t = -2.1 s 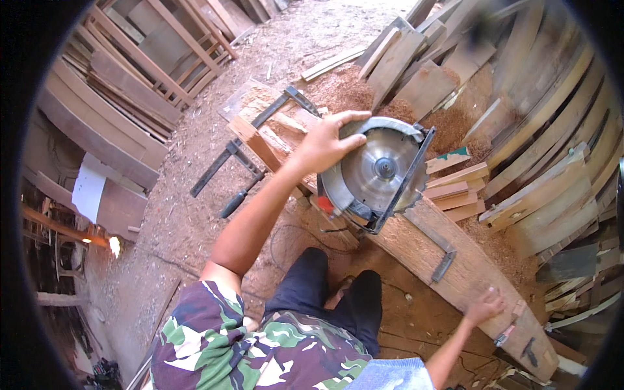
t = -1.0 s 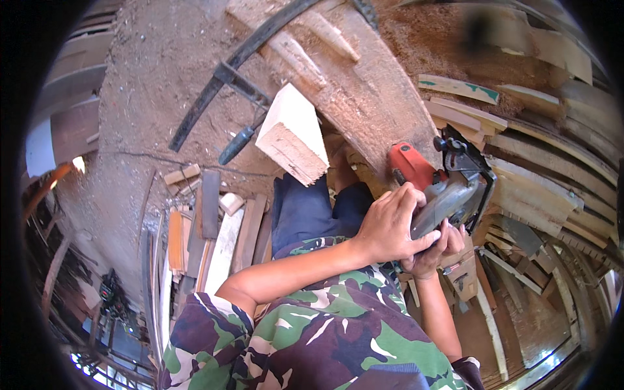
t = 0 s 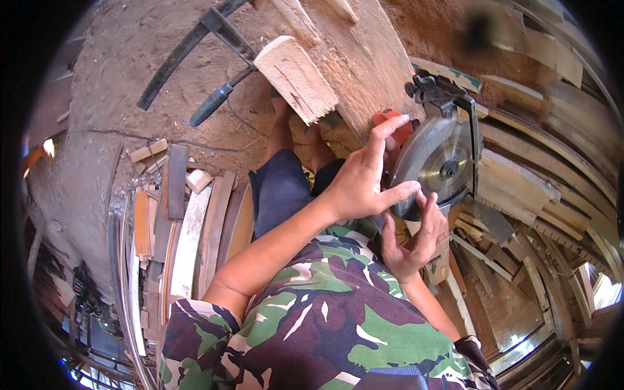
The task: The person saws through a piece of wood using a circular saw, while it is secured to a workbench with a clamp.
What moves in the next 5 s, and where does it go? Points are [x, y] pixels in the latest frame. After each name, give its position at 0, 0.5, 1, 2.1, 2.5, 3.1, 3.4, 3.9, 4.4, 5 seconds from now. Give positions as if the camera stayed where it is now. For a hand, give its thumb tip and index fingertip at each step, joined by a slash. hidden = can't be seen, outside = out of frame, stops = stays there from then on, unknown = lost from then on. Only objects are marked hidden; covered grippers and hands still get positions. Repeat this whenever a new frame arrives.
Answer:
red circular saw: [431, 156] [428, 150] [429, 151] [435, 159] [433, 159] [428, 160] [424, 162] [422, 172] [428, 154] [434, 148]
left hand: [411, 189]/[398, 116] [396, 156]/[385, 116] [418, 124]/[425, 122] [419, 140]/[423, 128] [425, 136]/[420, 122] [408, 136]/[419, 123] [404, 140]/[415, 128] [426, 142]/[411, 134] [428, 124]/[419, 112] [423, 133]/[426, 120]
right hand: [390, 216]/[434, 194] [393, 200]/[436, 180] [406, 201]/[447, 186] [399, 195]/[440, 193] [396, 195]/[440, 191] [399, 195]/[442, 197] [403, 204]/[444, 201] [410, 208]/[446, 202] [410, 202]/[447, 193] [414, 199]/[450, 191]

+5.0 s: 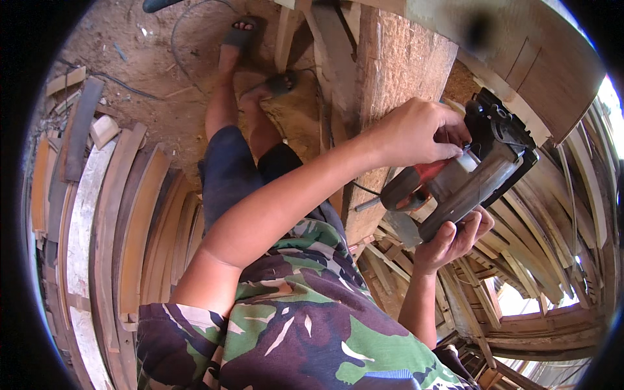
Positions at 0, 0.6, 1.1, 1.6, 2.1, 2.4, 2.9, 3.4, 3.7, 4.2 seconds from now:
left hand: [456, 154]/[461, 141] [463, 155]/[465, 141] [464, 129]/[457, 126] [445, 135]/[442, 123] [442, 145]/[446, 139] [453, 126]/[452, 121] [432, 137]/[431, 130] [421, 82]/[412, 82] [405, 98]/[408, 90] [427, 175]/[433, 167]
right hand: [447, 225]/[455, 216] [444, 222]/[456, 216] [439, 220]/[456, 216] [437, 220]/[451, 215] [438, 220]/[450, 216] [439, 222]/[447, 220] [437, 221]/[448, 221] [437, 217]/[448, 221] [430, 215]/[447, 220] [404, 202]/[434, 207]

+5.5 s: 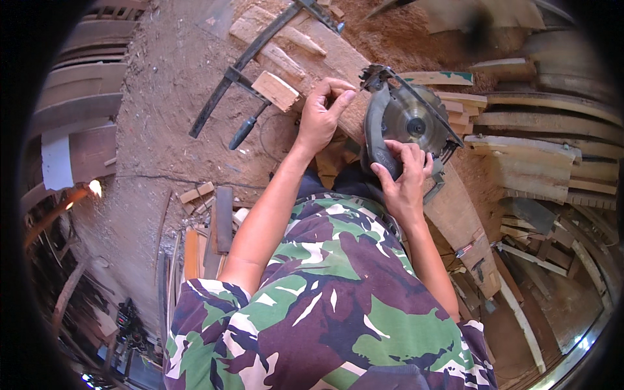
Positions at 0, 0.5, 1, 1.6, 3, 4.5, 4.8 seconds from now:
left hand: [353, 93]/[352, 91] [365, 91]/[362, 93] [383, 102]/[384, 108] [396, 100]/[400, 96] [388, 110]/[395, 104] [388, 98]/[392, 97] [398, 95]/[400, 102]
right hand: [376, 167]/[387, 144] [383, 166]/[393, 139] [398, 170]/[410, 142] stops

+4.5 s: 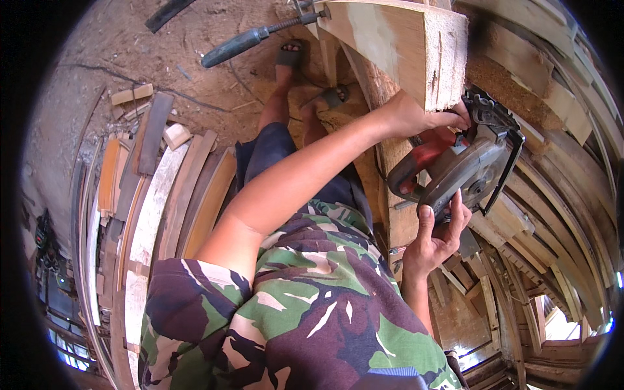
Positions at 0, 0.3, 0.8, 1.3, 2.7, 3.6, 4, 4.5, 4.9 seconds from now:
red circular saw: [460, 158] [459, 159] [459, 160] [462, 160] [473, 169] [477, 187] [473, 185] [481, 193] [481, 194]
left hand: [462, 125]/[463, 124] [473, 131]/[462, 130] [444, 139]/[447, 133] [459, 125]/[462, 125] [463, 129]/[463, 132] [418, 105]/[419, 108] [430, 97]/[430, 91] [419, 108]/[434, 102] [433, 107]/[440, 100]
right hand: [423, 207]/[454, 189] [424, 206]/[455, 189] [426, 205]/[455, 187] [424, 205]/[453, 188] [416, 201]/[449, 185] [407, 184]/[439, 169] [411, 179]/[440, 165] stops

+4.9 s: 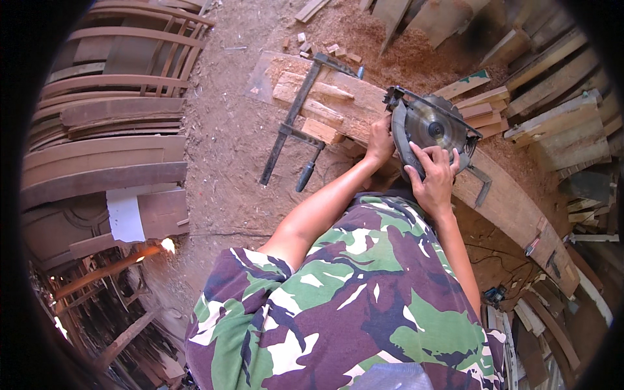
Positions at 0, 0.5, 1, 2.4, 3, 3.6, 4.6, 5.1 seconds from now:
red circular saw: [431, 129] [427, 128] [419, 129] [421, 127] [416, 129] [443, 127] stops
metal try square: [483, 177] [483, 177] [483, 177] [525, 272] [515, 249] [536, 199] [346, 248] [331, 264]
small red and white glue bottle: [532, 246] [532, 246] [532, 246] [528, 241] [517, 247] [575, 129] [321, 212] [326, 234]
left hand: [398, 125]/[399, 118] [395, 110]/[407, 114] [377, 139]/[374, 123] [433, 152]/[439, 122] [436, 172]/[433, 140] [459, 267]/[458, 229] [334, 266]/[338, 260] [368, 277]/[369, 277]
right hand: [409, 169]/[412, 145] [408, 167]/[411, 145] [457, 157]/[470, 146] [528, 251]/[523, 251] [529, 244]/[523, 242] [566, 162]/[567, 164] [322, 255]/[303, 245] [365, 212]/[356, 200]

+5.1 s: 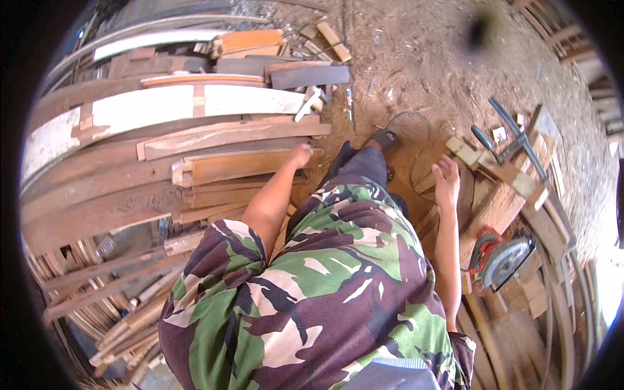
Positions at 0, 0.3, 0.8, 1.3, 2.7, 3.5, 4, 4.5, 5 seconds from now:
red circular saw: [502, 258] [502, 258] [502, 258] [502, 258] [501, 262] [452, 305] [422, 352] [426, 355] [428, 350]
wooden saw guide with metal rod: [333, 41] [333, 41] [333, 41] [349, 48] [401, 96] [534, 202] [500, 300] [490, 305] [489, 295]
left hand: [312, 151]/[309, 151] [317, 158]/[316, 156] [336, 118]/[334, 118] [356, 56]/[352, 56] [354, 103]/[360, 102] [510, 170]/[517, 178] [511, 253]/[507, 258] [509, 262]/[505, 266] [508, 253]/[505, 256]
right hand: [435, 165]/[443, 156] [452, 203]/[457, 195] [442, 186]/[446, 182] [417, 253]/[417, 256] [469, 239]/[490, 236] [435, 296]/[442, 300] [392, 333]/[389, 333] [400, 337]/[398, 336] [401, 333]/[400, 332]

